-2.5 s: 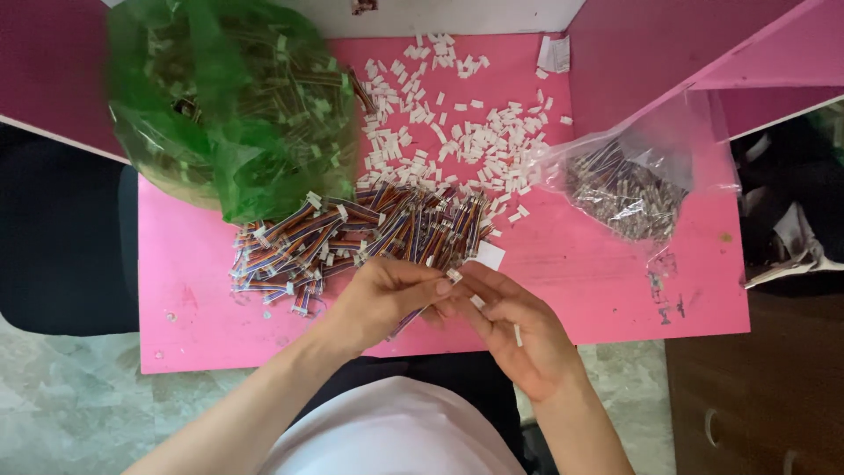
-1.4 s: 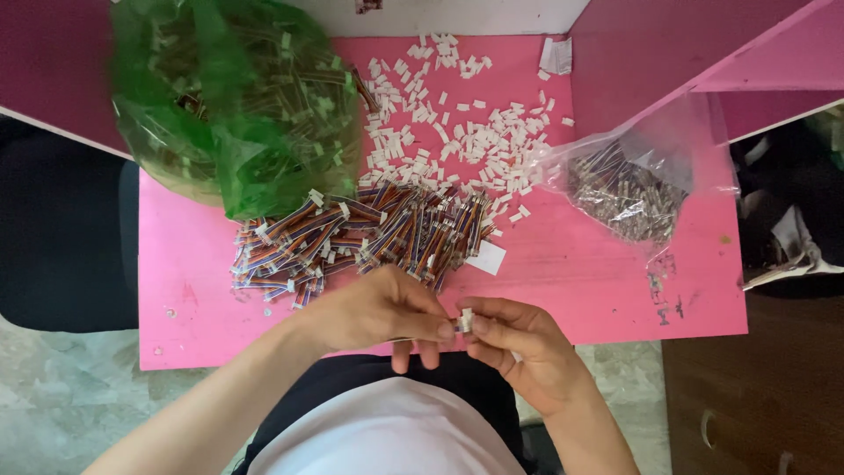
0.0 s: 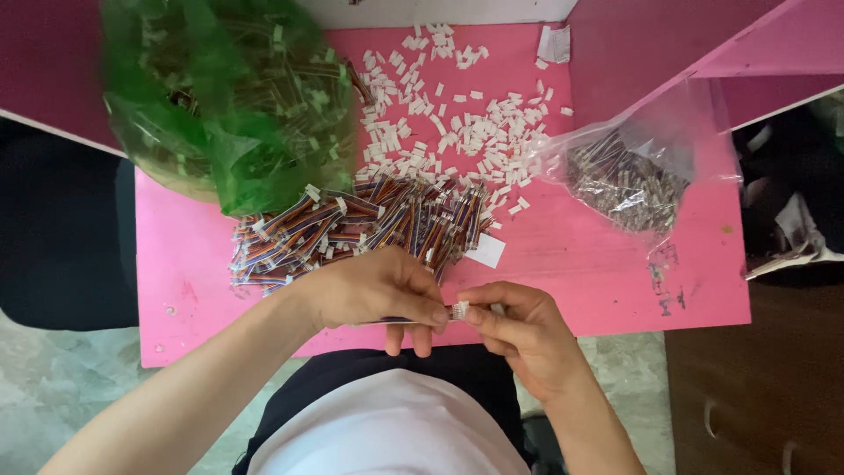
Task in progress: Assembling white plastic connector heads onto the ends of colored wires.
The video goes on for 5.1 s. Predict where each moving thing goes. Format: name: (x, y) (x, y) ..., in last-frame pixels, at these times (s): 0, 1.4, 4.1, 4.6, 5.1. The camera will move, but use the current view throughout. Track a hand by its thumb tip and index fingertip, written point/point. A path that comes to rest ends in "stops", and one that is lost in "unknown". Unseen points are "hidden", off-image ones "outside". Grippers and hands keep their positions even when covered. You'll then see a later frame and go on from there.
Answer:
colored ribbon wire: (411, 318) (440, 291) hidden hidden hidden
white plastic connector head: (460, 311) (465, 294) hidden hidden hidden
left hand: (443, 315)/(437, 330) (448, 304)/(442, 313) (70, 349)/(94, 325) unknown

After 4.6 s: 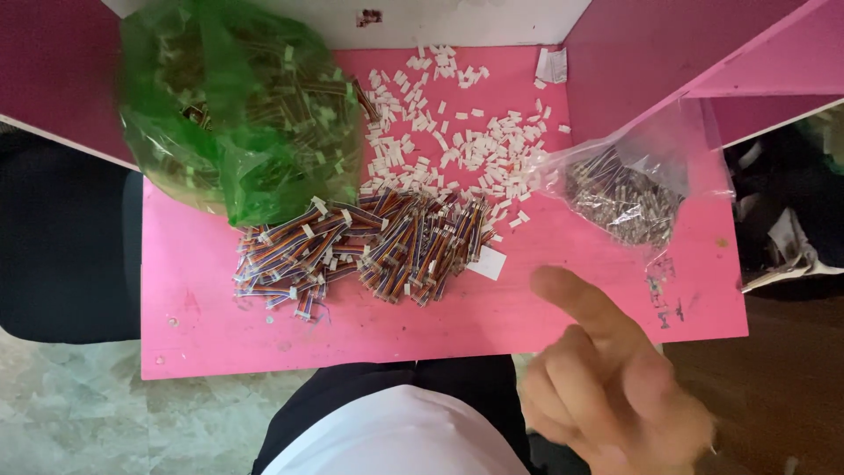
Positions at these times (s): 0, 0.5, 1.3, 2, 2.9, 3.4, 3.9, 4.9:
large bunch of colored wires with white connectors: (298, 256) (298, 256) (284, 260) (292, 249) (246, 265) (243, 217) (250, 96) hidden
green plastic bag of wires: (243, 112) (243, 112) (243, 112) (243, 112) (225, 121) (241, 130) (215, 90) (203, 87)
small bunch of colored wires with white connectors: hidden hidden hidden hidden hidden hidden (314, 223) (313, 255)
right hand: (670, 377)/(535, 287) (517, 257)/(500, 256) (394, 253)/(395, 243) (395, 263)/(405, 220) (205, 149)/(250, 98) (352, 93)/(354, 98) (370, 8)/(370, 32) (361, 256)/(377, 235)

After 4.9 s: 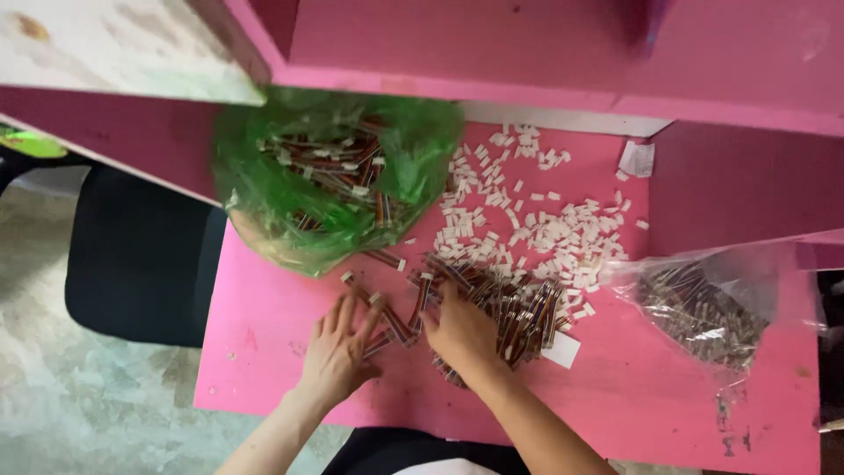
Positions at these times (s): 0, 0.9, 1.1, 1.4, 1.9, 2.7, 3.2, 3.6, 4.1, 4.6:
small bunch of colored wires with white connectors: (389, 314) (396, 277) (393, 276) (407, 315) (415, 316) (395, 233) hidden hidden hidden hidden
pile of colored ribbon wires: (504, 321) (504, 321) (504, 321) (504, 321) (504, 321) (504, 321) (504, 321) (504, 321) (507, 327) (534, 298)
left hand: (382, 366)/(371, 292) (376, 271)/(388, 252) (375, 278)/(384, 252) (422, 322)/(403, 309) (411, 314)/(421, 319) (372, 179)/(379, 183) (307, 85)/(340, 62) (460, 295)/(457, 281) (491, 328)/(464, 299) (518, 330)/(497, 292)
right hand: (428, 315)/(444, 293) (464, 311)/(450, 283) (460, 308)/(451, 286) (456, 286)/(462, 285) (448, 331)/(448, 334) (546, 428)/(516, 431) unknown

